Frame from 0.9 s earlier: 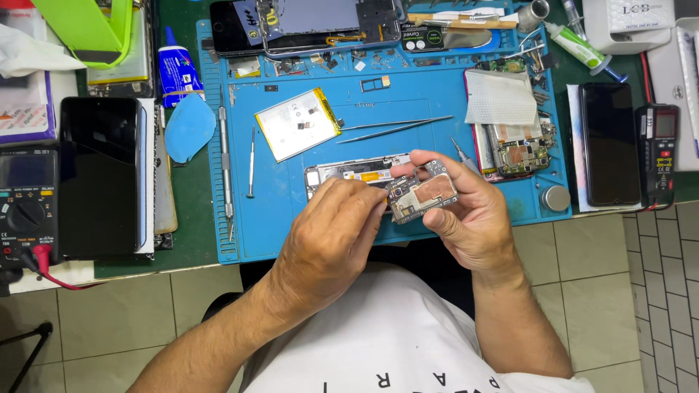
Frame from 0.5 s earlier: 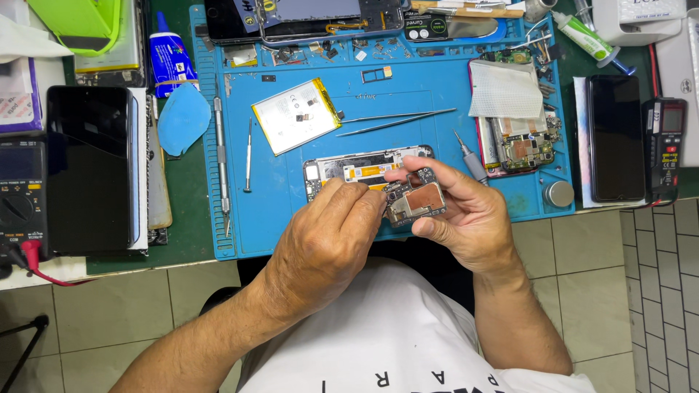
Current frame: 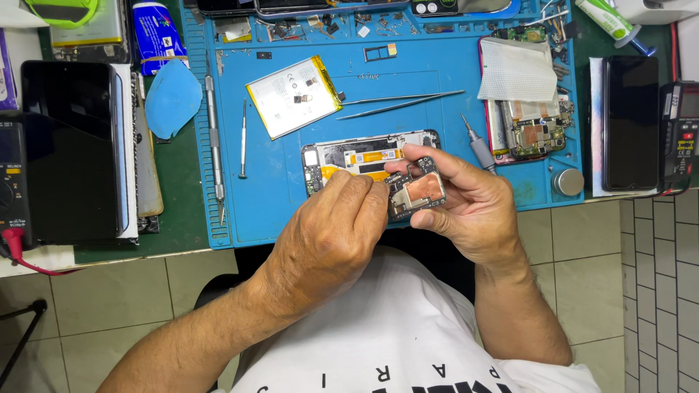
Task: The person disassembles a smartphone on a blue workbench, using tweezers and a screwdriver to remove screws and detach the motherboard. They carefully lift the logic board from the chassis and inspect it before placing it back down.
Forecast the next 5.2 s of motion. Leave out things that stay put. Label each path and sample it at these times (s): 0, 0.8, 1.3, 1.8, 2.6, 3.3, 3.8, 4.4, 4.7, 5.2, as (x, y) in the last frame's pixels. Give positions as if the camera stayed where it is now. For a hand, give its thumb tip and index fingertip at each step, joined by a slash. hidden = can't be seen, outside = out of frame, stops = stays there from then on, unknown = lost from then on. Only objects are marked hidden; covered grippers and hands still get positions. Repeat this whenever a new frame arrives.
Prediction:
small logic board with copper shield: (415, 190) (418, 187) (415, 185) (431, 183) (550, 160) (538, 170) (462, 180) (454, 172) (444, 166) (423, 152)
open phone chassis with orange flex cables: (370, 162) (370, 162) (370, 162) (370, 162) (385, 170) (366, 182) (203, 93) (216, 97) (220, 94) (224, 97)
left hand: (370, 190)/(376, 204) (378, 188)/(377, 194) (372, 182)/(372, 197) (258, 85)/(262, 109) (385, 216)/(361, 131) (368, 216)/(323, 162) (247, 119)/(158, 110) (259, 122)/(178, 121) (261, 124)/(177, 117) (283, 131)/(179, 95)
right hand: (417, 224)/(416, 149) (422, 218)/(414, 145) (419, 214)/(412, 143) (442, 205)/(423, 140) (584, 175)/(537, 116) (570, 191)/(523, 129) (482, 203)/(452, 139) (469, 194)/(447, 130) (457, 187)/(441, 126) (435, 168)/(425, 128)

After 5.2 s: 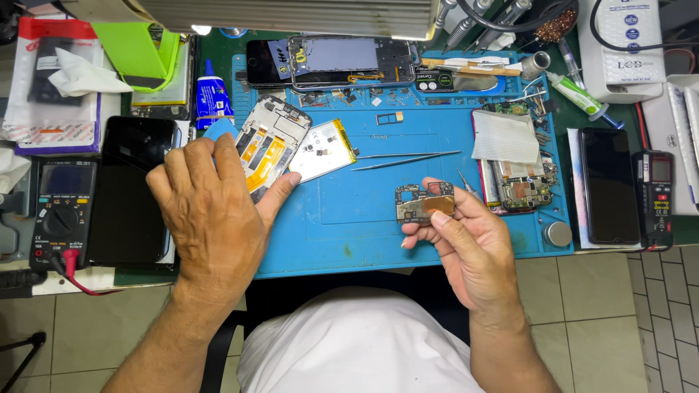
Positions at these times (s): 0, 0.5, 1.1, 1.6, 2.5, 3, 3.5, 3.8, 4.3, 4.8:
small logic board with copper shield: (425, 202) (423, 209) (416, 206) stops
left hand: (308, 179)/(230, 149) (408, 231)/(394, 189) (403, 227)/(390, 191) (403, 231)/(391, 193) (402, 234)/(386, 197) (399, 231)/(381, 198) (401, 233)/(381, 200) (401, 233)/(383, 198) (399, 231)/(385, 197) (397, 229)/(386, 195)
right hand: (435, 216)/(426, 182) (435, 218)/(425, 182) (456, 205)/(426, 184) (454, 205)/(435, 198) (440, 205)/(422, 202) (443, 202)/(423, 206) stops

